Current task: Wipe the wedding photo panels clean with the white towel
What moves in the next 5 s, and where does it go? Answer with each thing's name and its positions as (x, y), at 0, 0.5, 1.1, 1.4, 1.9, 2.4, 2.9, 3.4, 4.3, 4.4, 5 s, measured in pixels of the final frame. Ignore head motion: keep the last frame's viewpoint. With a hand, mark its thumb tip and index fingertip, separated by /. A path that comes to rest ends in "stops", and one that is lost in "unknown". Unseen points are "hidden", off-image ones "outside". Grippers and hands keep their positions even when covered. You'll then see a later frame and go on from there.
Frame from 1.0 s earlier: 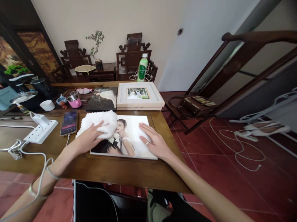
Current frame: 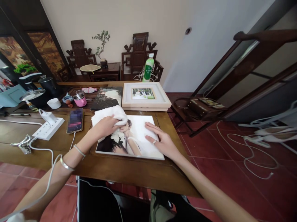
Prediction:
white fluffy towel: (109, 119) (107, 151) (115, 119) (115, 128) (112, 146) (109, 121) (111, 155) (114, 118) (121, 118) (122, 123) (128, 129)
left hand: (120, 124)/(122, 123) (107, 172)/(117, 175) (124, 128)/(128, 127) (123, 141)/(130, 140) (110, 163)/(121, 164) (111, 132)/(118, 131) (108, 177)/(110, 181) (120, 127)/(128, 125) (129, 130)/(134, 127) (129, 135)/(135, 133) (133, 144)/(142, 146)
right hand: (146, 136)/(143, 126) (147, 136)/(143, 126) (146, 135)/(143, 125) (147, 134)/(144, 125) (146, 135)/(143, 126) (147, 134)/(144, 125) (147, 135)/(144, 125) (147, 135)/(143, 125) (150, 132)/(143, 125) (150, 133)/(144, 125) (153, 129)/(145, 124)

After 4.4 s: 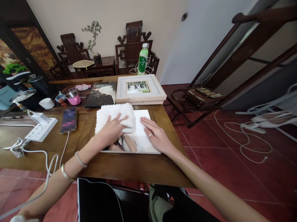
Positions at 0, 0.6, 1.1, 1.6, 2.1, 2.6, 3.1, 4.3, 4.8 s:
white fluffy towel: (116, 120) (122, 126) (134, 158) (118, 119) (124, 115) (102, 122) (109, 145) (100, 151) (105, 116)
left hand: (123, 132)/(129, 129) (127, 141)/(136, 142) (144, 188)/(147, 178) (131, 127)/(131, 131) (137, 122)/(134, 127) (108, 134)/(113, 131) (115, 167)/(124, 167) (103, 170)/(112, 172) (115, 125)/(120, 124)
right hand: (144, 128)/(137, 120) (146, 124)/(139, 120) (152, 120)/(142, 118) (142, 130)/(137, 123) stops

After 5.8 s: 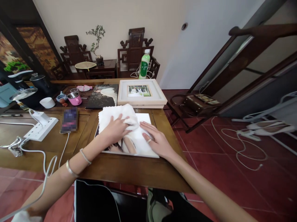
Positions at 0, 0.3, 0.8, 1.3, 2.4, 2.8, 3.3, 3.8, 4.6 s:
white fluffy towel: (118, 120) (119, 157) (121, 117) (120, 153) (117, 140) (137, 116) (98, 118) (102, 147) (102, 143)
left hand: (130, 130)/(130, 126) (130, 178)/(129, 174) (133, 128)/(134, 125) (130, 175)/(131, 169) (129, 155)/(129, 156) (153, 122)/(147, 126) (108, 128)/(112, 126) (108, 167)/(118, 164) (112, 162)/(118, 161)

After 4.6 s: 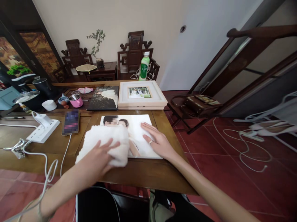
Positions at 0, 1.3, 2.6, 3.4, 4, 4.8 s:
white fluffy towel: (104, 144) (108, 152) (119, 123) (124, 142) (119, 134) (112, 121)
left hand: (114, 164)/(120, 162) (113, 172)/(119, 170) (130, 135)/(134, 132) (133, 160)/(135, 156) (127, 150)/(132, 148) (121, 133)/(126, 131)

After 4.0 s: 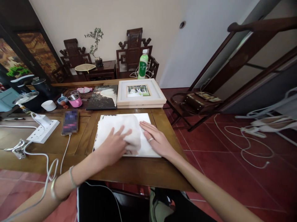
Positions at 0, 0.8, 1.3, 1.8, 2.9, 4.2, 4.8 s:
white fluffy towel: (118, 133) (110, 120) (131, 142) (115, 135) (124, 153) hidden (116, 139)
left hand: (126, 149)/(130, 147) (120, 132)/(125, 131) (142, 164)/(143, 161) (129, 147)/(128, 150) (135, 175)/(140, 170) unknown
right hand: (143, 132)/(137, 124) (143, 133)/(137, 124) (151, 125)/(144, 120) (142, 134)/(138, 124) stops

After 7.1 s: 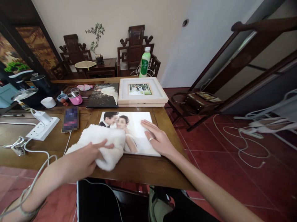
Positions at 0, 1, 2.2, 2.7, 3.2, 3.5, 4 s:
white fluffy towel: (98, 144) (114, 140) (117, 124) (113, 120) (113, 143) (111, 114) (107, 133)
left hand: (92, 159)/(109, 162) (110, 158)/(126, 161) (117, 136)/(128, 137) (113, 130)/(121, 133) (107, 161)/(122, 164) (113, 121)/(118, 125) (105, 150)/(119, 150)

